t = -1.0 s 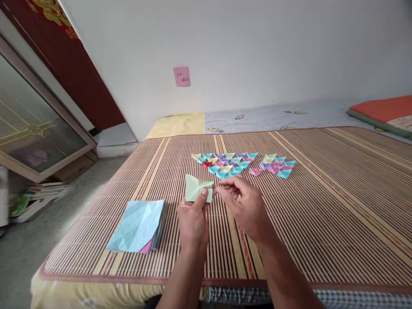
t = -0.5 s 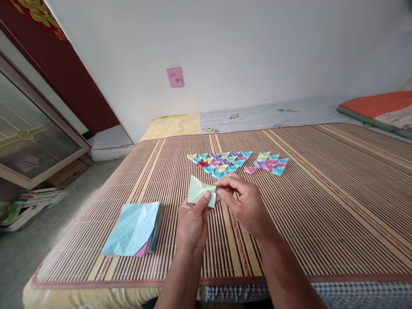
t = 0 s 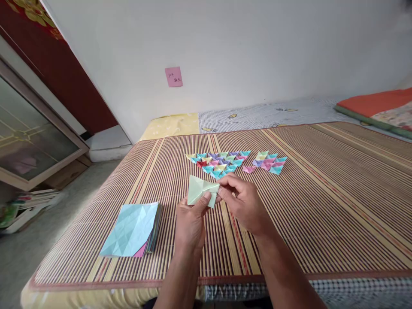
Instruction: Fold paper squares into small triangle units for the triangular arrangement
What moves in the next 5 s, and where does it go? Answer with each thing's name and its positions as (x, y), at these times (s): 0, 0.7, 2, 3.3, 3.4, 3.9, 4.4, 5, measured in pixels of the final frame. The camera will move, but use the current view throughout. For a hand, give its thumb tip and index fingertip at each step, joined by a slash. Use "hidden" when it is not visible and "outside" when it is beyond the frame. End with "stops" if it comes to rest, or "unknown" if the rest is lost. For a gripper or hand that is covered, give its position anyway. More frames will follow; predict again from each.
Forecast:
light green origami paper: (202, 191) (204, 191) (207, 193) (202, 190) (202, 190) (196, 189) stops
left hand: (214, 191)/(207, 189) (215, 192)/(212, 191) (219, 192)/(214, 187) (207, 193)/(205, 184) (208, 193)/(205, 183) (201, 191)/(200, 184) stops
right hand: (218, 187)/(214, 194) (217, 185)/(219, 196) (215, 189)/(214, 192) (212, 195)/(216, 202) (212, 195)/(215, 201) (211, 196)/(212, 199) (210, 199)/(210, 201) (210, 193)/(213, 198)

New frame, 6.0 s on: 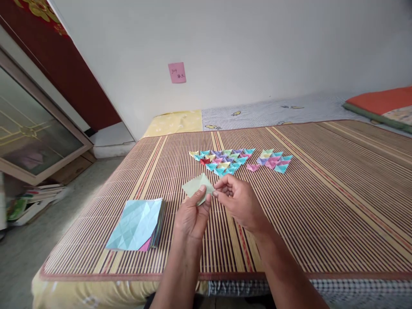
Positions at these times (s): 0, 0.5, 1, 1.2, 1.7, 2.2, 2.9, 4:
light green origami paper: (198, 188) (198, 188) (209, 189) (210, 190) (215, 191) (217, 188) (222, 184) (214, 182)
left hand: (204, 189)/(199, 178) (204, 186)/(198, 175) (219, 186)/(217, 183) (219, 187)/(218, 185) (224, 190)/(223, 188) (227, 192)/(221, 182) (218, 185)/(219, 184) (214, 186)/(210, 187)
right hand: (214, 192)/(215, 190) (217, 190)/(218, 188) (220, 182)/(219, 188) (223, 181)/(220, 189) (227, 182)/(227, 192) (224, 184)/(226, 189) (225, 180)/(227, 184) (220, 184)/(220, 183)

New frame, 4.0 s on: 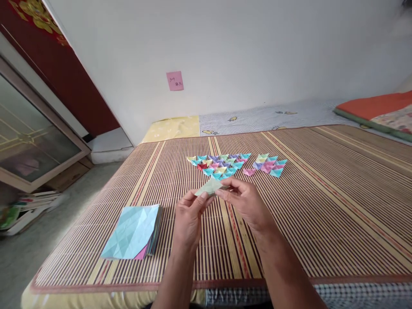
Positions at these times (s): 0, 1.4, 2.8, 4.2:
light green origami paper: (210, 187) (199, 193) (208, 191) (209, 194)
left hand: (210, 192)/(206, 192) (196, 191)/(198, 180) (209, 190)/(207, 185) (215, 193)/(211, 184)
right hand: (216, 189)/(215, 189) (206, 197)/(197, 201) (211, 193)/(213, 200) (213, 186)/(211, 194)

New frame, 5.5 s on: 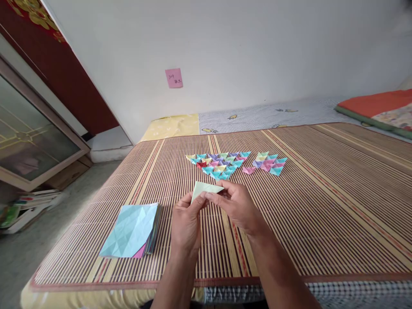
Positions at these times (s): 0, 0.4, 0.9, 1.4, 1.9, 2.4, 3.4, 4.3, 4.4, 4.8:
light green origami paper: (205, 190) (205, 190) (207, 198) (214, 193) (212, 193) (211, 196) (211, 205) (203, 205) (203, 204) (204, 197)
left hand: (209, 191)/(206, 192) (211, 193)/(207, 193) (219, 199)/(215, 206) (212, 194)/(212, 203) (220, 200)/(217, 198) (213, 196)/(211, 195) (211, 198)/(208, 200) (205, 193)/(202, 200) (203, 192)/(200, 199) (198, 191)/(200, 188)
right hand: (205, 194)/(212, 198) (210, 191)/(216, 203) (210, 193)/(211, 199) (213, 185)/(217, 194) (215, 184)/(216, 194) (210, 191)/(215, 198) (211, 200)/(223, 210) (210, 201)/(223, 216) (212, 195)/(223, 212) (206, 198)/(207, 195)

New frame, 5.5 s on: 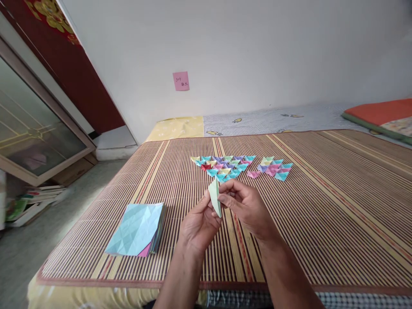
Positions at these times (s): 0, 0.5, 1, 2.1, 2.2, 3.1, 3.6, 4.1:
light green origami paper: (214, 196) (226, 198) (209, 193) (220, 199) (220, 200) (215, 192) (214, 194) (216, 195)
left hand: (210, 192)/(213, 186) (217, 191)/(219, 192) (216, 191)/(212, 181) (218, 192)/(224, 200) (220, 194)/(225, 203) (210, 199)/(209, 191) (208, 199)/(210, 192) (209, 195)/(211, 192)
right hand: (216, 196)/(218, 195) (222, 194)/(211, 189) (221, 196)/(208, 190) (222, 188)/(220, 195) (221, 189)/(220, 195) (228, 191)/(220, 182) (224, 202)/(218, 190) (223, 193)/(220, 197)

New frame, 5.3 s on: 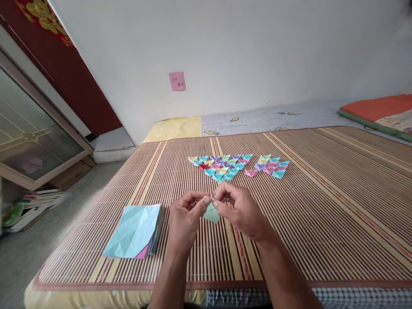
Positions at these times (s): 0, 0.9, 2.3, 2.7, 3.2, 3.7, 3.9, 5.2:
light green origami paper: (211, 209) (212, 204) (222, 197) (211, 186) (222, 267) hidden hidden hidden
left hand: (213, 196)/(210, 196) (206, 194)/(206, 195) (217, 200)/(216, 210) (210, 193)/(208, 200) (229, 302)/(222, 301) unknown
right hand: (214, 201)/(218, 205) (216, 195)/(218, 206) (214, 195)/(222, 202) (215, 193)/(223, 203) (216, 285)/(220, 291) unknown

